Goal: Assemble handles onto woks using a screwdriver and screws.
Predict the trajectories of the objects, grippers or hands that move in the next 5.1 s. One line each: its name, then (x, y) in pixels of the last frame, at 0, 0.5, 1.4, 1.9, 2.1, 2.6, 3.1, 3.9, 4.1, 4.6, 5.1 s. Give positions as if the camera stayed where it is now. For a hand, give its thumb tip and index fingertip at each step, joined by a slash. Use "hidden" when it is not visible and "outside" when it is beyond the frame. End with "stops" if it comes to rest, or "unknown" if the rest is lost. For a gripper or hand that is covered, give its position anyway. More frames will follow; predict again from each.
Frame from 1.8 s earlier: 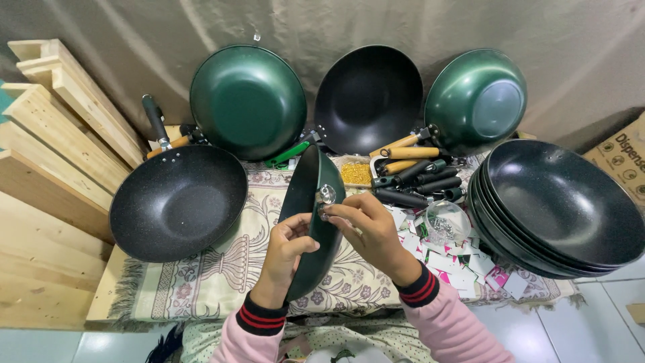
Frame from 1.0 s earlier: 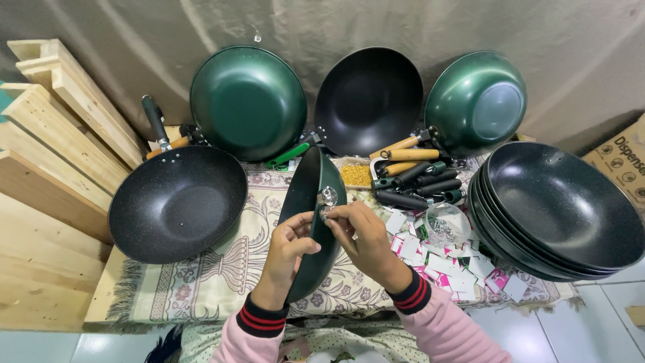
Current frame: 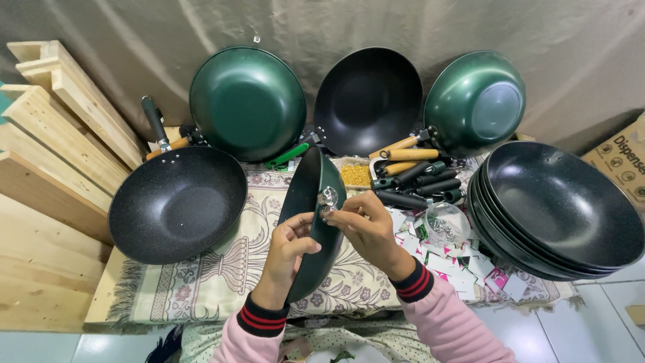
green wok with black interior and metal bracket: (311, 220) (312, 219) (313, 222) (313, 218) (319, 226) (335, 233) (322, 242) stops
left hand: (322, 246)/(325, 217) (323, 244)/(324, 215) (327, 251)/(326, 232) (334, 216)/(337, 202) (329, 209)/(347, 193) (312, 199)/(309, 169) (274, 198)/(282, 193) (282, 214)/(278, 201) (297, 222)/(290, 203) (412, 289)/(397, 270) (396, 281)/(399, 268)
right hand: (332, 214)/(327, 213) (329, 217)/(332, 214) (332, 217)/(333, 217) (323, 254)/(337, 201) (340, 243)/(352, 193) (390, 194)/(371, 165) (355, 186)/(342, 171) (369, 203)/(371, 197) (385, 199)/(379, 200) (390, 263)/(383, 259) (406, 272)/(407, 259)

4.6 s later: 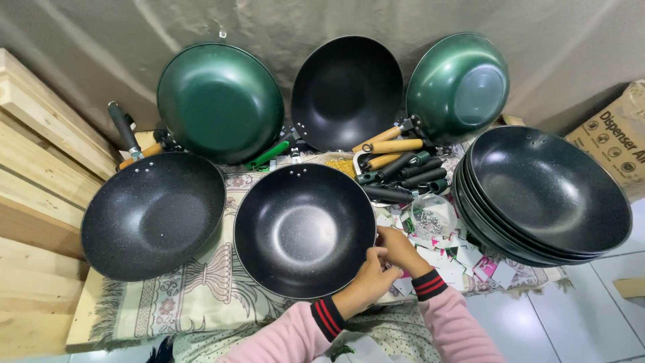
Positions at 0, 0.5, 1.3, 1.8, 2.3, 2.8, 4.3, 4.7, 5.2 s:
red and white striped screwdriver: hidden (399, 246) (330, 196) (309, 201) stops
left hand: (400, 271)/(386, 253) (382, 264)/(385, 252) (278, 217)/(268, 192) (313, 209)/(308, 197) (319, 232)/(304, 202) (319, 231)/(304, 203) (323, 235)/(310, 207) (318, 230)/(305, 210) (317, 234)/(305, 208)
right hand: (379, 247)/(372, 243) (394, 255)/(395, 241) (325, 203)/(331, 192) (306, 204)/(310, 202) (302, 207)/(307, 206) (302, 206)/(307, 207) (300, 222)/(307, 217) (307, 217)/(308, 213) (302, 221)/(306, 217)

